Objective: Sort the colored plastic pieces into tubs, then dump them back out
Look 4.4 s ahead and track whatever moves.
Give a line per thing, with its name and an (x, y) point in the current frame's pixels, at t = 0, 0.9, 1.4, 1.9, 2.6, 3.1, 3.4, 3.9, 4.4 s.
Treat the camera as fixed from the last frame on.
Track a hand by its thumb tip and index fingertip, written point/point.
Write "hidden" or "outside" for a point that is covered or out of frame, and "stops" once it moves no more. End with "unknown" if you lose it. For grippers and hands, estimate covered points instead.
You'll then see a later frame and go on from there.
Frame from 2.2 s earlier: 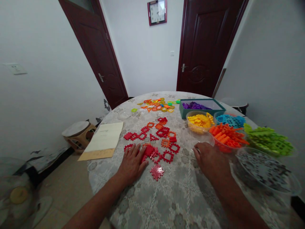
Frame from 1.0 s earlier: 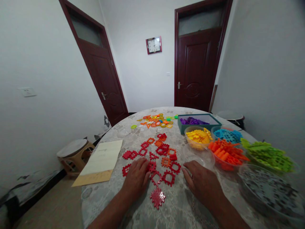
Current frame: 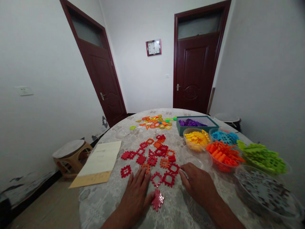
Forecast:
clear plastic tub (gray pieces): (266, 193) (266, 193) (266, 193) (266, 193) (266, 193) (215, 185) (187, 180) (138, 167) (149, 156)
bunch of red plastic pieces: (152, 163) (165, 163) (155, 166) (163, 166) (155, 167) (138, 176) (115, 182) stops
bunch of gray plastic pieces: (266, 193) (266, 193) (266, 193) (266, 193) (266, 190) (215, 183) (186, 179) (135, 171) (140, 167)
left hand: (151, 193)/(151, 173) (161, 200)/(163, 182) (166, 197)/(165, 177) (167, 180)/(167, 166) (161, 179)/(161, 165) (145, 187)/(143, 172) (136, 176)/(136, 164) (116, 170)/(124, 161) (125, 172)/(129, 161)
right hand: (181, 171)/(180, 172) (178, 170)/(180, 172) (197, 161)/(194, 161) (295, 219)/(285, 203) (284, 225)/(278, 214) unknown

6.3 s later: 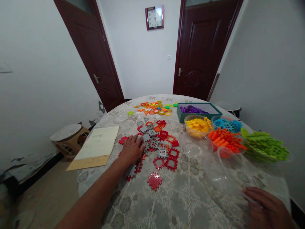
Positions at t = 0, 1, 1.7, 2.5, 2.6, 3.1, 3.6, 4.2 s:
clear plastic tub (gray pieces): (232, 174) (231, 172) (231, 173) (249, 176) (265, 183) (269, 185) (275, 182) (275, 182)
bunch of gray plastic pieces: (148, 140) (146, 146) (147, 144) (144, 145) (145, 144) (142, 144) (145, 145) (144, 141)
left hand: (144, 145)/(142, 138) (150, 171)/(152, 159) (141, 151)/(142, 143) (155, 176)/(156, 161) (154, 178)/(155, 162) (153, 182)/(156, 167) (158, 155)/(158, 144) (155, 145)/(156, 138)
right hand: (249, 201)/(246, 193) (248, 203)/(246, 193) (248, 202)/(246, 192) (265, 206)/(261, 196) (277, 211)/(276, 201) (283, 206)/(280, 195) (188, 185)/(181, 175) (161, 167)/(161, 154)

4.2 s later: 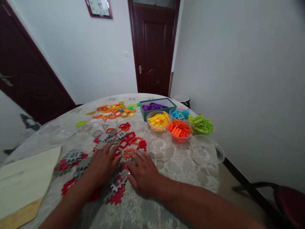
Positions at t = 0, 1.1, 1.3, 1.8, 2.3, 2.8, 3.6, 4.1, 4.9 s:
clear plastic tub (orange pieces): (180, 132) (180, 132) (180, 132) (180, 132) (179, 133) (179, 133) (181, 129) (155, 131) (84, 172)
empty clear plastic tub: (160, 144) (160, 141) (159, 145) (159, 151) (160, 158) stops
bunch of orange plastic pieces: (180, 129) (180, 129) (180, 129) (180, 129) (178, 130) (178, 129) (180, 126) (156, 125) (94, 167)
left hand: (119, 157)/(120, 147) (105, 192)/(107, 178) unknown
right hand: (127, 180)/(126, 165) (154, 154)/(153, 144) (161, 155)/(158, 152) (163, 165)/(160, 158) (182, 138)/(186, 139) (181, 138)/(181, 137) (189, 136)/(188, 136) (166, 138)/(168, 141) (96, 172)/(108, 166)

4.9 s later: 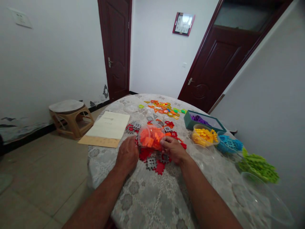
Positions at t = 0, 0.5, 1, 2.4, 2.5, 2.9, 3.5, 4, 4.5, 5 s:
clear plastic tub (orange pieces): (152, 137) (163, 123) (245, 142) (228, 160) stops
bunch of orange plastic pieces: (152, 138) (154, 142) hidden (159, 137) (159, 136) (158, 137) (157, 134) (157, 135) (157, 136) (160, 135)
right hand: (160, 142)/(163, 143) (173, 133)/(173, 134) (255, 154)/(256, 156) (172, 191)/(170, 192) (166, 195)/(166, 196) (165, 193)/(165, 194) (164, 193)/(164, 194) (166, 192)/(165, 195) stops

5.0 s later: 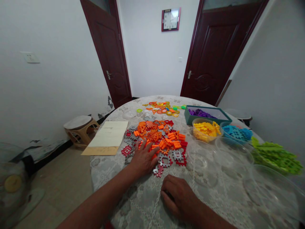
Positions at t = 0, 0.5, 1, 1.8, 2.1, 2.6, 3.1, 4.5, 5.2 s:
clear plastic tub (green pieces): (276, 160) (276, 160) (276, 160) (276, 160) (276, 160) (276, 160) (276, 160) (292, 155) (174, 140)
bunch of orange plastic pieces: (156, 137) (158, 135) (158, 132) (159, 132) (157, 132) (155, 132) (157, 131) (158, 134) (164, 138)
bunch of green plastic pieces: (276, 157) (276, 157) (276, 157) (276, 157) (276, 157) (276, 157) (276, 157) (291, 151) (175, 136)
left hand: (158, 158)/(159, 149) (157, 143)/(157, 138) (165, 146)/(167, 139) (165, 149)/(166, 142) (162, 145)/(162, 139) (164, 147)/(164, 139) (163, 148)/(161, 139) (164, 150)/(163, 140) (134, 125)/(142, 123)
right hand: (164, 194)/(163, 196) (164, 194)/(163, 195) (160, 194)/(163, 192) (159, 195)/(163, 193) (161, 195)/(163, 193) (254, 184)/(252, 178) outside/(302, 168) outside (190, 152)/(191, 153)

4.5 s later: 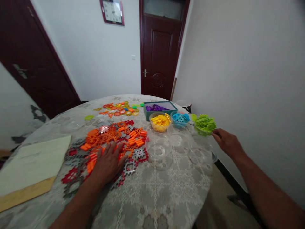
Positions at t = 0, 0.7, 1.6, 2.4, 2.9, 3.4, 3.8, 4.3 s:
clear plastic tub (green pieces): (205, 127) (122, 146) (108, 146) (153, 114) (209, 126) (199, 133) stops
bunch of orange plastic pieces: (113, 142) (121, 144) stops
bunch of green plastic pieces: (204, 124) (126, 140) (109, 147) (111, 149) (113, 144) (114, 142) (112, 143) (109, 144)
left hand: (125, 156)/(123, 146) (72, 142)/(89, 135) (82, 145)/(95, 139) (99, 147)/(100, 142) (105, 147)/(106, 140) (108, 149)/(109, 141) (113, 150)/(113, 142) (118, 152)/(118, 142)
right hand: (213, 135)/(212, 134) (141, 151)/(144, 151) (123, 147)/(121, 148) (174, 126)/(175, 124) (214, 130)/(215, 129) (205, 137)/(203, 134) (208, 137)/(206, 137) (170, 159)/(165, 153)

